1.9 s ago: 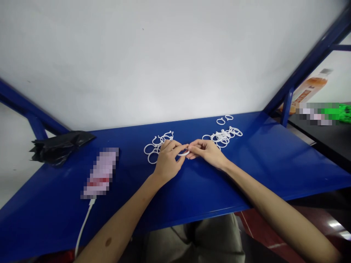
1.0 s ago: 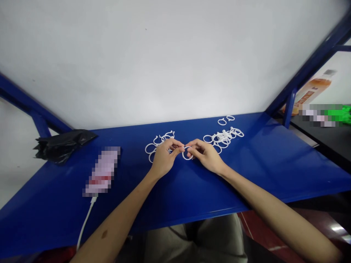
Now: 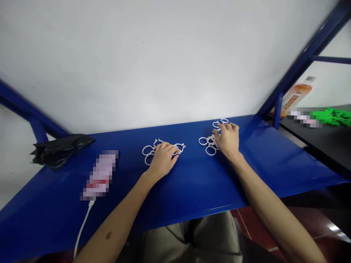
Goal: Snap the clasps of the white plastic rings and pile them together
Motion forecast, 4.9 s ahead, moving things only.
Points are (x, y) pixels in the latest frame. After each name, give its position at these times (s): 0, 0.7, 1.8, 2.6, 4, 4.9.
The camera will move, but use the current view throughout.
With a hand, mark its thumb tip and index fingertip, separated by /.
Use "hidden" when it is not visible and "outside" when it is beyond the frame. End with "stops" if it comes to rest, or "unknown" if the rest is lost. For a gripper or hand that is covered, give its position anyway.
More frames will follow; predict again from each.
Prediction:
white plastic ring: (179, 148) (185, 150) (184, 155) (217, 131) hidden hidden
white plastic ring: hidden hidden hidden (175, 149) (182, 155) hidden
left hand: (177, 154)/(181, 153) (180, 153)/(182, 146) (182, 151)/(181, 144) (180, 156)/(177, 152) (180, 150)/(176, 146) (168, 145)/(165, 141)
right hand: (215, 128)/(216, 125) (192, 149)/(188, 153) (186, 150)/(185, 154) (214, 129)/(212, 126) (185, 151)/(183, 152) (216, 119)/(214, 120)

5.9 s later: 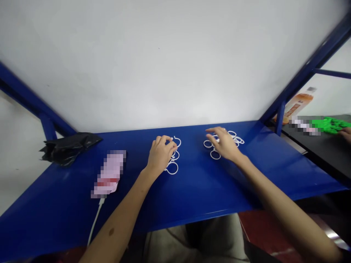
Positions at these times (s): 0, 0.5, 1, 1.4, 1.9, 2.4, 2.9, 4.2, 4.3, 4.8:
white plastic ring: (175, 142) (189, 153) (188, 164) (222, 134) hidden hidden hidden hidden hidden hidden
white plastic ring: hidden hidden hidden (173, 151) (177, 153) (186, 154) (192, 159) (194, 151) (202, 142) hidden
left hand: (176, 147)/(176, 148) (185, 151)/(185, 146) (183, 154)/(185, 153) (177, 154)/(174, 151) (177, 153)/(176, 155) (182, 149)/(180, 153) (189, 152)/(188, 152) (185, 153)/(183, 147) (183, 156)/(182, 148) (183, 158)/(186, 155)
right hand: (208, 135)/(206, 132) (192, 151)/(190, 150) (192, 159)/(188, 163) (224, 132)/(222, 128) (219, 132)/(219, 131) (192, 150)/(188, 152) (190, 153)/(185, 156) (197, 147)/(191, 146) (206, 138)/(201, 136) (218, 135)/(217, 135)

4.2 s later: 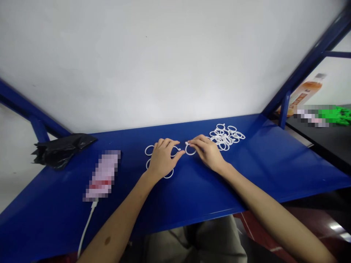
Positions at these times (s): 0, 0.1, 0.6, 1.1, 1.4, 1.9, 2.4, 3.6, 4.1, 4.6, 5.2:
white plastic ring: (190, 149) (199, 138) hidden hidden hidden hidden hidden hidden hidden hidden hidden
white plastic ring: (174, 151) (174, 151) (178, 154) (178, 151) (183, 155) (187, 160) (187, 163) (212, 135) hidden hidden hidden
white plastic ring: (168, 172) (168, 172) (168, 172) (168, 172) (168, 172) (168, 172) (168, 172) (168, 172) (179, 158) (188, 155) (189, 156)
left hand: (182, 151)/(180, 144) (180, 154)/(179, 146) (180, 156)/(183, 153) (183, 151)/(182, 149) (183, 151)/(179, 153) (184, 150)/(181, 151) (183, 153)/(181, 160) (174, 159)/(176, 158) (179, 152)/(181, 151) (180, 151)/(180, 151) (182, 154)/(183, 153)
right hand: (193, 144)/(187, 143) (203, 135)/(198, 132) (217, 130)/(216, 131) (192, 150)/(188, 144) (183, 161)/(184, 154) (187, 155)/(185, 157) (187, 158)/(186, 162) (206, 133)/(205, 132) (186, 155)/(186, 154) (188, 149)/(186, 149) (188, 150)/(189, 152)

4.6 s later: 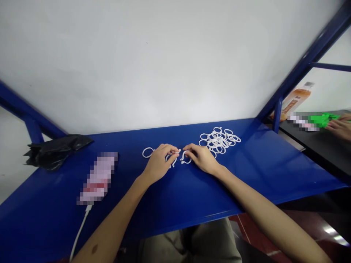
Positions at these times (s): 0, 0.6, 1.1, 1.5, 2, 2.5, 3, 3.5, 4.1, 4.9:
white plastic ring: (185, 157) (187, 157) (184, 162) (183, 164) (186, 155) (229, 133) hidden hidden hidden hidden
white plastic ring: hidden hidden hidden hidden hidden (172, 161) (175, 159) (177, 160) (178, 152) (181, 153)
left hand: (177, 153)/(178, 153) (180, 156)/(181, 155) (175, 153)/(178, 156) (173, 154)/(177, 159) (173, 153)/(176, 151) (167, 163)/(179, 157) (175, 160)/(179, 157) (177, 156)/(179, 154) (175, 154)/(174, 152) (178, 154)/(180, 147)
right hand: (186, 152)/(184, 151) (186, 152)/(186, 154) (184, 156)/(183, 158) (183, 160)/(182, 161) (186, 151)/(184, 151) (231, 132)/(229, 131) (217, 130)/(214, 128) (182, 164)/(179, 158) (184, 154)/(185, 156) (186, 153)/(186, 155)

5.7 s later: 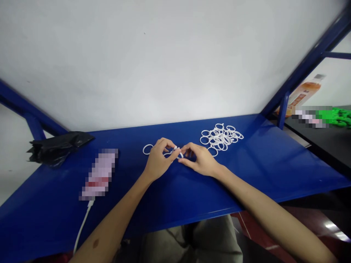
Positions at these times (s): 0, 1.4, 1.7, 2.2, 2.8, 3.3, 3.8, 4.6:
white plastic ring: (180, 153) (181, 162) (206, 135) hidden hidden hidden hidden hidden
white plastic ring: (168, 153) (168, 153) (168, 153) (171, 153) (180, 156) (181, 153) (182, 161) (217, 125)
white plastic ring: (148, 149) (148, 149) (148, 149) (148, 149) (148, 149) (148, 149) (148, 149) (158, 149)
left hand: (178, 148)/(175, 150) (178, 150)/(178, 149) (180, 156)/(175, 147) (174, 154)/(176, 149) (186, 157)/(184, 148) (185, 153)/(182, 148) (180, 150)/(179, 152) (161, 149)/(158, 147)
right hand: (180, 160)/(182, 153) (182, 157)/(179, 159) (207, 130)/(203, 129) (233, 129)/(231, 128) (182, 154)/(184, 155) (185, 154)/(183, 149) (182, 155)/(184, 159) (220, 124)/(219, 123)

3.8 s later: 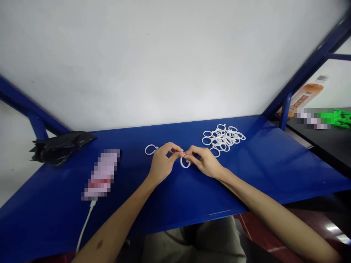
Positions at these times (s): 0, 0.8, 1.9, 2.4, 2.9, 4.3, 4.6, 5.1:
white plastic ring: (185, 161) (218, 126) hidden hidden hidden hidden hidden hidden
white plastic ring: (150, 150) (160, 150) (179, 154) (181, 150) (183, 162) hidden hidden hidden
left hand: (182, 151)/(182, 153) (163, 150)/(160, 147) (181, 152)/(184, 151) (179, 147)/(175, 151) (183, 152)/(178, 155) (183, 159)/(179, 149) stops
right hand: (185, 156)/(187, 160) (221, 124)/(220, 124) (181, 162)/(179, 150) (185, 152)/(183, 148) (186, 158)/(185, 161) (209, 134)/(217, 126) (208, 134)/(217, 126) (208, 138)/(217, 128)

